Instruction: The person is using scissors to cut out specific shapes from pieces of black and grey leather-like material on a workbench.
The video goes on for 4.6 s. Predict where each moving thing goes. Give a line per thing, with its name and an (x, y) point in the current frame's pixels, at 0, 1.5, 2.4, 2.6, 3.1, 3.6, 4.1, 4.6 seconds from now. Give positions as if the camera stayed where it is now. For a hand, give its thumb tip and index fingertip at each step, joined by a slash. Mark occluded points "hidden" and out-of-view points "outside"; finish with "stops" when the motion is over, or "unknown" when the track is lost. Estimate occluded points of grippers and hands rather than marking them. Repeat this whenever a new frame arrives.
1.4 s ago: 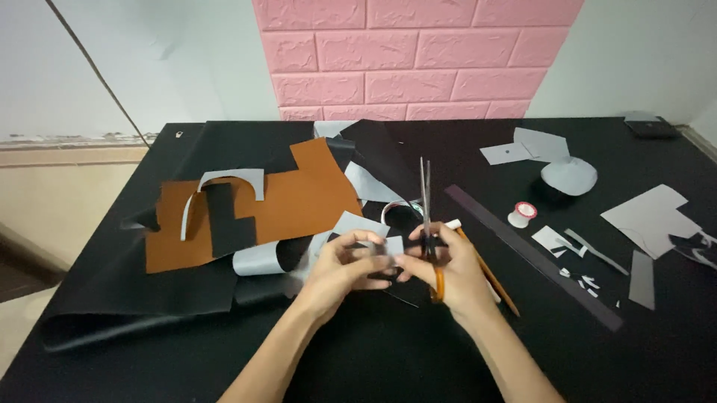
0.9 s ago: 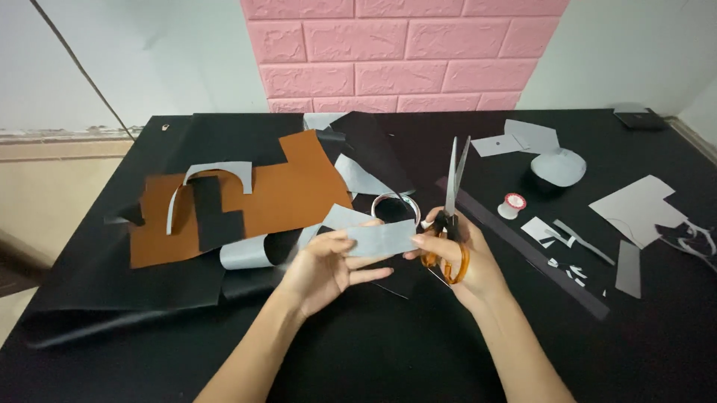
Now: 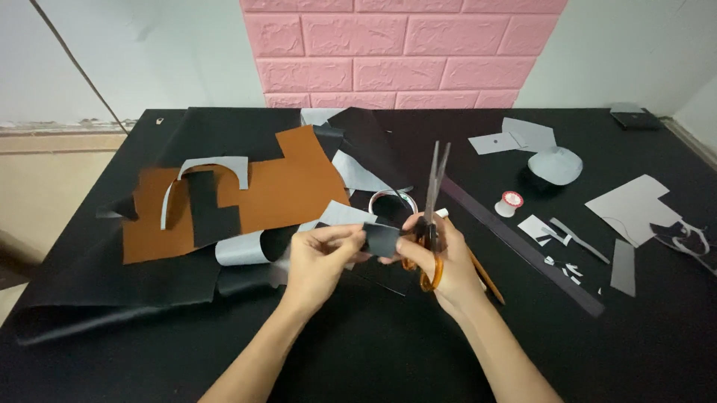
orange-handled scissors: (430, 221) (412, 231) (425, 230) (422, 229) (416, 232) (369, 262) stops
small black and grey leather rectangle: (380, 240) (365, 244) (373, 238) (367, 239) (365, 240) (333, 226) (337, 227) (340, 229)
left hand: (368, 237)/(367, 225) (350, 223)/(361, 237) (369, 229)/(375, 221) (363, 229)/(365, 221) (357, 227)/(358, 222) (320, 214)/(326, 206) (324, 219)/(333, 213) (326, 218)/(326, 218)
right hand: (390, 243)/(403, 228) (364, 257)/(386, 242) (379, 251)/(404, 238) (374, 252)/(400, 239) (370, 252)/(390, 241) (344, 285)/(347, 269) (343, 288)/(351, 287) (341, 286)/(359, 289)

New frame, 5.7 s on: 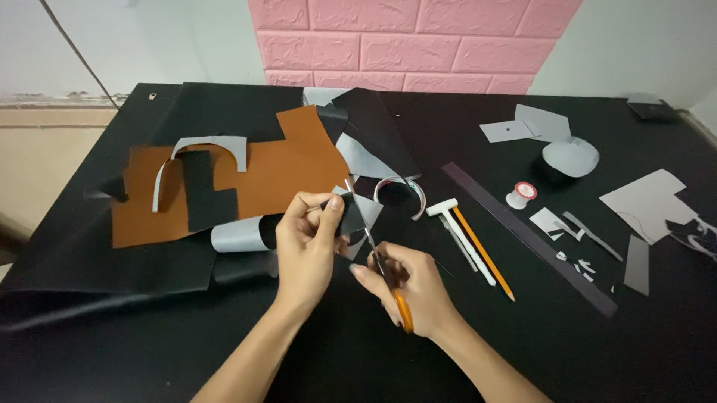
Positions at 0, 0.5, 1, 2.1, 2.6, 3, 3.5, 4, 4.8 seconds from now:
orange-handled scissors: (376, 254) (376, 252) (376, 247) (382, 242) (383, 241) (435, 215) (411, 226) (488, 197) (437, 217)
small black and grey leather rectangle: (350, 216) (351, 218) (353, 220) (361, 227) (359, 226) (361, 227) (357, 216) (370, 209) (377, 233)
left hand: (338, 201)/(339, 205) (342, 203)/(344, 211) (344, 205)/(348, 214) (359, 212)/(362, 220) (358, 211)/(360, 218) (361, 211)/(363, 220) (336, 196)/(371, 204) (365, 216)/(386, 222) (378, 217)/(395, 235)
right hand: (353, 270)/(370, 285) (363, 275)/(370, 282) (367, 271)/(374, 275) (376, 262)/(387, 272) (383, 263)/(393, 274) (413, 228)/(419, 227) (410, 247)/(411, 231) (475, 211)/(483, 203) (388, 250)/(408, 227)

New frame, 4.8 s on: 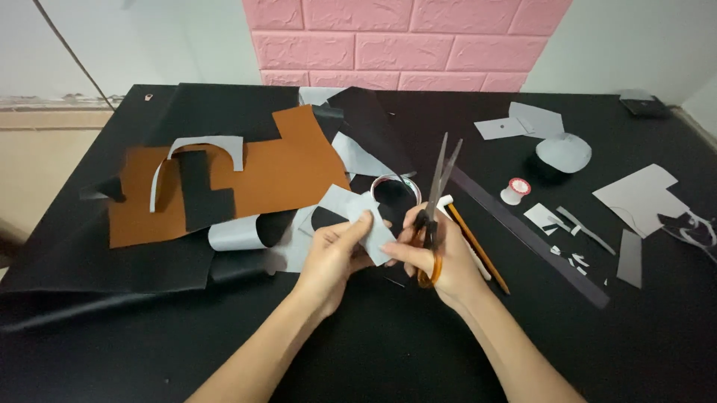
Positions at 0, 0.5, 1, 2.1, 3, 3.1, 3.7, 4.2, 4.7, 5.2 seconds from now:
orange-handled scissors: (431, 213) (437, 211) (421, 216) (380, 248) (419, 221) (437, 210) (432, 210) (386, 244) stops
small black and grey leather rectangle: (372, 229) (369, 230) (343, 201) (332, 197) (369, 259) (373, 254) (374, 240) (342, 217) stops
left hand: (373, 214)/(390, 231) (356, 208)/(355, 229) (349, 203)/(350, 220) (345, 195)/(346, 213) (372, 235)/(371, 217) (369, 247)/(370, 218) (380, 234)/(377, 224) (354, 210)/(346, 199) (350, 206)/(342, 196) (347, 205)/(340, 196)
right hand: (384, 247)/(403, 223) (383, 246)/(405, 224) (389, 234)/(394, 221) (358, 277)/(369, 268) (386, 256)/(387, 225) (400, 240)/(402, 214) (395, 230)/(399, 213) (367, 265)/(367, 254) (368, 268)/(367, 261) (367, 268)/(368, 265)

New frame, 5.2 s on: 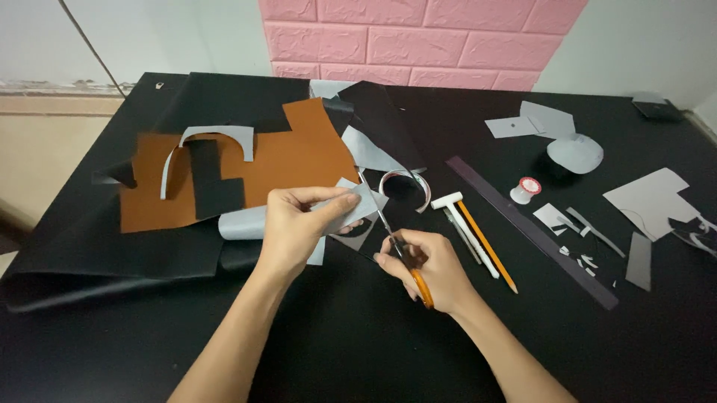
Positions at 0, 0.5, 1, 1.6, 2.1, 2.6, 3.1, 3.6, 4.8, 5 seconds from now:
orange-handled scissors: (394, 240) (392, 237) (391, 238) (458, 206) (460, 203) (454, 203) (473, 202) (446, 207) (450, 204) (430, 213)
small black and grey leather rectangle: (352, 208) (352, 208) (351, 208) (368, 213) (387, 233) (391, 250) (408, 225) (392, 227) (392, 228) (388, 222)
left hand: (360, 198)/(352, 189) (362, 199)/(354, 190) (361, 198)/(353, 189) (366, 212)/(372, 196) (384, 249)/(393, 224) (392, 258)/(393, 249) (374, 220)/(392, 205) (389, 236)/(386, 207) (390, 238)/(387, 232) (389, 232)/(384, 227)
right hand: (377, 262)/(377, 259) (374, 255)/(380, 261) (376, 256)/(385, 264) (421, 206)/(425, 198) (411, 221)/(431, 204) (409, 229)/(424, 206) (424, 209)/(444, 199) (411, 208)/(420, 208) (403, 224)/(420, 210) (388, 240)/(405, 222)

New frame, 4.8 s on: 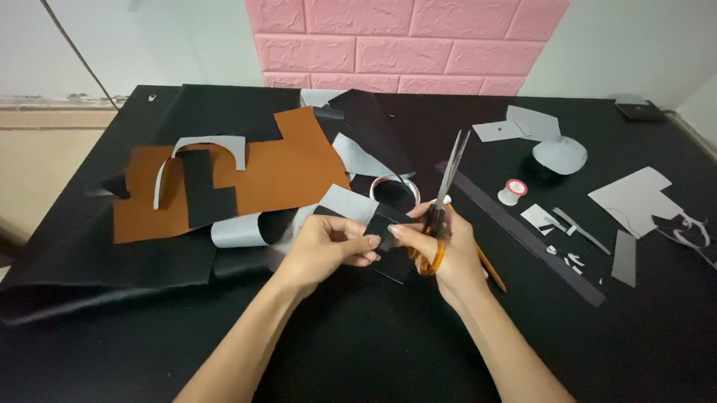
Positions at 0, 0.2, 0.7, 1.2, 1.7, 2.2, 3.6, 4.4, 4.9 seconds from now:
orange-handled scissors: (438, 207) (418, 216) (425, 213) (424, 216) (375, 254) (381, 247) (379, 248) (382, 243) (384, 243)
small black and grey leather rectangle: (382, 232) (378, 226) (384, 228) (379, 223) (347, 191) (357, 200) (355, 200) (361, 205) (362, 206)
left hand: (381, 242)/(378, 236) (379, 236)/(376, 231) (380, 241)/(382, 239) (375, 230)/(373, 223) (346, 198)/(350, 206) (358, 207)/(361, 210) (356, 212)/(356, 208) (361, 219)/(361, 212) (362, 219)/(360, 212)
right hand: (393, 227)/(410, 214) (379, 244)/(395, 226) (386, 252)/(400, 230) (384, 242)/(397, 224) (348, 268)/(361, 269) (354, 256)/(369, 265) (349, 260)/(367, 273) (364, 261)/(368, 264) (369, 260)/(374, 269)

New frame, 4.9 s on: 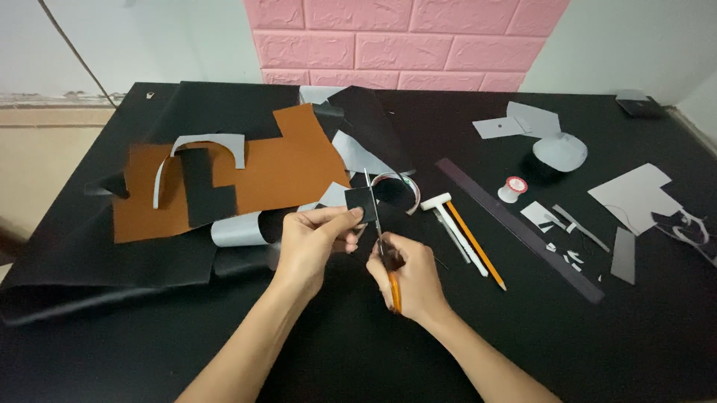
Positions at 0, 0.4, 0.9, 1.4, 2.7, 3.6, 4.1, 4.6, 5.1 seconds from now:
small black and grey leather rectangle: (361, 205) (361, 205) (363, 208) (368, 211) (324, 186) (349, 212) (363, 220) stops
left hand: (361, 218)/(359, 211) (363, 218)/(360, 212) (363, 221)/(366, 215) (368, 222)/(370, 216) (321, 189)/(324, 186) (353, 218)/(335, 196) (366, 225)/(364, 221) (371, 228)/(371, 227) (368, 230)/(369, 230)
right hand: (367, 258)/(373, 268) (366, 256)/(371, 270) (358, 256)/(365, 266) (369, 250)/(372, 263) (356, 272)/(370, 281) (358, 257)/(370, 276) (359, 248)/(371, 267) (372, 266)/(370, 266) (371, 257)/(370, 260)

